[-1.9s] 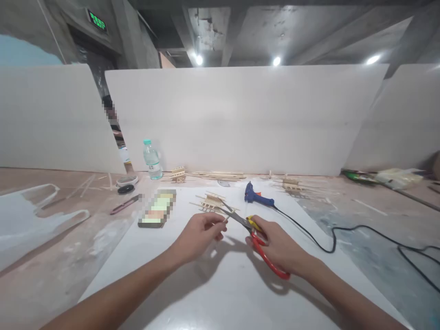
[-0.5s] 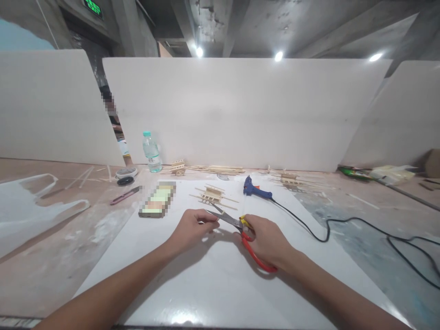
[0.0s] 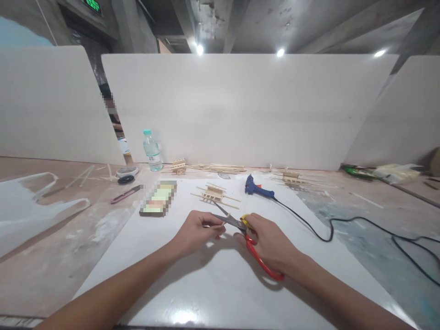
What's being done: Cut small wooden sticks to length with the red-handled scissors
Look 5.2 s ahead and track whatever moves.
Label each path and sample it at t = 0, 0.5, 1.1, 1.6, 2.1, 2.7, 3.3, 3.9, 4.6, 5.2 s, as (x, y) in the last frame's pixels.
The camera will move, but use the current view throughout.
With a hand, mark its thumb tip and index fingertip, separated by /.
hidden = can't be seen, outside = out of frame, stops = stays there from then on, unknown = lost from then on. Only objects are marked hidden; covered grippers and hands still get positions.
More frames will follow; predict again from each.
red and yellow handled scissors: (245, 230) (247, 228) (245, 231) (246, 229) (245, 230) (245, 230) (236, 221) (235, 224) (240, 226) (243, 229)
left hand: (224, 229)/(225, 236) (226, 230)/(227, 227) (227, 230)/(226, 237) (226, 229)/(228, 228) (224, 232)/(225, 228) (224, 231)/(225, 228) (214, 218)/(218, 215) (214, 217)/(217, 216) (218, 219)/(220, 219) (221, 222)/(224, 218)
right hand: (239, 235)/(251, 237) (254, 234)/(254, 237) (237, 249)/(249, 236) (255, 237)/(258, 237) (253, 240)/(254, 236) (253, 240)/(254, 237) (249, 240)/(247, 231) (240, 243)/(245, 235) (243, 244)/(247, 232) (248, 245)/(259, 237)

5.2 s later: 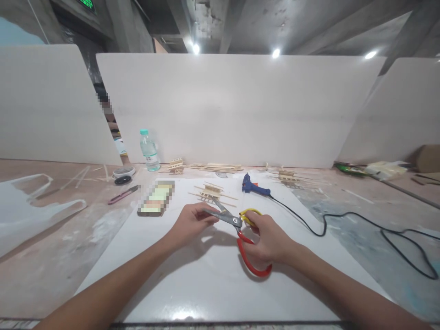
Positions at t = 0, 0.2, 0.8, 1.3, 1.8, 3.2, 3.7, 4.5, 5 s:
red and yellow handled scissors: (240, 225) (239, 225) (240, 223) (239, 224) (241, 223) (237, 214) (237, 217) (248, 208) (247, 208)
left hand: (219, 220)/(221, 215) (218, 221)/(221, 218) (221, 222)/(222, 221) (223, 223)/(221, 225) (221, 225)/(223, 225) (217, 213)/(218, 212) (217, 215)/(217, 219) (172, 196)/(159, 181) (171, 192)/(158, 181)
right hand: (245, 241)/(256, 233) (245, 241)/(254, 233) (237, 235)/(243, 224) (236, 238)/(242, 225) (251, 231)/(252, 230) (229, 231)/(239, 219) (231, 222)/(244, 223) (252, 216)/(256, 216) (251, 216)/(258, 215)

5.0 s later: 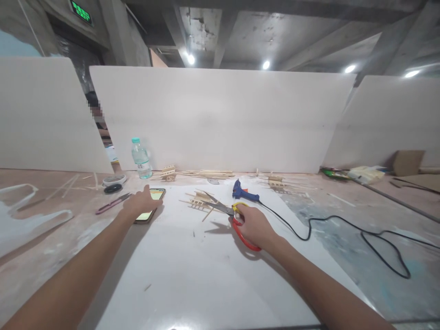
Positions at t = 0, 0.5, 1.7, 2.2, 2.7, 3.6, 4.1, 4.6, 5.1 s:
red and yellow handled scissors: (234, 214) (232, 214) (229, 224) (227, 224) (228, 224) (227, 227) stops
thin wooden stick: (208, 214) (208, 214) (204, 222) stops
left hand: (161, 200)/(149, 189) (199, 208)/(203, 200) (206, 226)/(208, 225) (205, 226)/(205, 230) (207, 227)/(208, 227) (205, 227)/(202, 234) (206, 224)/(206, 227) (205, 225)/(204, 233) (206, 224)/(204, 229)
right hand: (238, 222)/(244, 222) (233, 222)/(242, 222) (236, 233)/(237, 232) (220, 237)/(232, 230) (229, 230)/(234, 232) (221, 232)/(231, 233) (228, 233)/(232, 233) (224, 232)/(230, 234) (233, 236)/(233, 234)

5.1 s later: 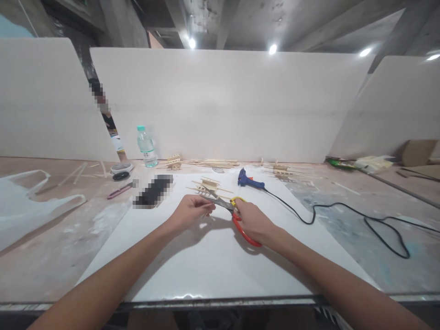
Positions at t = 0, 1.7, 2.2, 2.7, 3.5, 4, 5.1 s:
red and yellow handled scissors: (233, 210) (239, 220) (238, 229) (239, 230) (245, 236) (255, 206) (248, 216)
thin wooden stick: (212, 204) (202, 219) (202, 219) (202, 219) (208, 218) stops
left hand: (215, 206)/(214, 211) (154, 165)/(153, 169) unknown
right hand: (240, 218)/(241, 216) (246, 223)/(252, 225) (249, 232)/(245, 231) (250, 233)/(247, 232) (246, 252)/(255, 239) (245, 212)/(262, 217) (241, 221)/(256, 223)

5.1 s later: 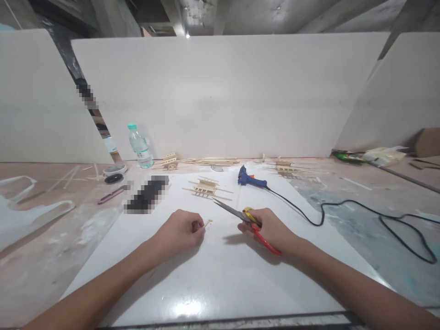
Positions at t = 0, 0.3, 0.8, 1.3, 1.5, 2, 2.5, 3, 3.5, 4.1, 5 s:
red and yellow handled scissors: (249, 221) (249, 221) (249, 221) (250, 218) (249, 218) (241, 218) (244, 193) (243, 196) (244, 200) stops
thin wooden stick: (207, 226) (207, 227) (207, 225) (208, 224) (210, 221) (204, 208) (209, 221) (213, 212) (225, 208) stops
left hand: (202, 229)/(202, 236) (203, 229)/(206, 235) (202, 224)/(205, 231) (204, 223)/(207, 229) (207, 219)/(212, 217) (204, 207)/(204, 210) (209, 218)/(209, 223) (216, 211)/(216, 216) (225, 211)/(225, 217) (225, 216)/(224, 204) (224, 215)/(229, 211)
right hand: (241, 227)/(258, 229) (241, 226)/(258, 229) (240, 226)/(259, 228) (240, 224)/(259, 228) (239, 224)/(258, 228) (233, 232)/(252, 227) (232, 198)/(250, 206) (230, 203)/(244, 211) (223, 215)/(229, 216) (224, 209)/(231, 220) (223, 211)/(230, 221)

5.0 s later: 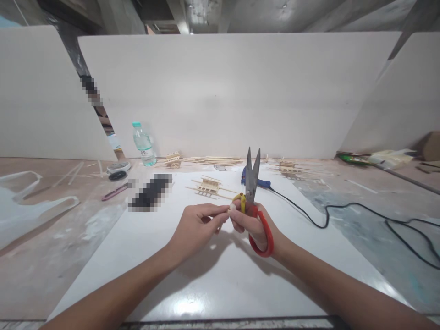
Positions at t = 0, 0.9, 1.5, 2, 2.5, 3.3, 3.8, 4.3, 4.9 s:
red and yellow handled scissors: (250, 202) (243, 205) (256, 206) (261, 223) (264, 224) (261, 228) (259, 228) (264, 215) (236, 202)
thin wooden stick: (230, 211) (223, 234) (204, 210) (209, 215) (211, 219) (212, 224) (211, 224) (214, 204) (197, 178)
left hand: (230, 215)/(234, 211) (228, 219)/(229, 219) (205, 196)/(205, 189) (211, 207)/(213, 204) (213, 210)/(214, 208) (214, 217)/(217, 218) (215, 215)/(215, 216) (204, 215)/(209, 217) (196, 184)/(198, 179)
right hand: (229, 211)/(236, 221) (226, 218)/(234, 225) (249, 220)/(273, 220) (256, 233)/(285, 240) (260, 232)/(289, 244) (263, 232)/(289, 245) (266, 232)/(286, 244) (260, 219)/(287, 230) (228, 207)/(250, 216)

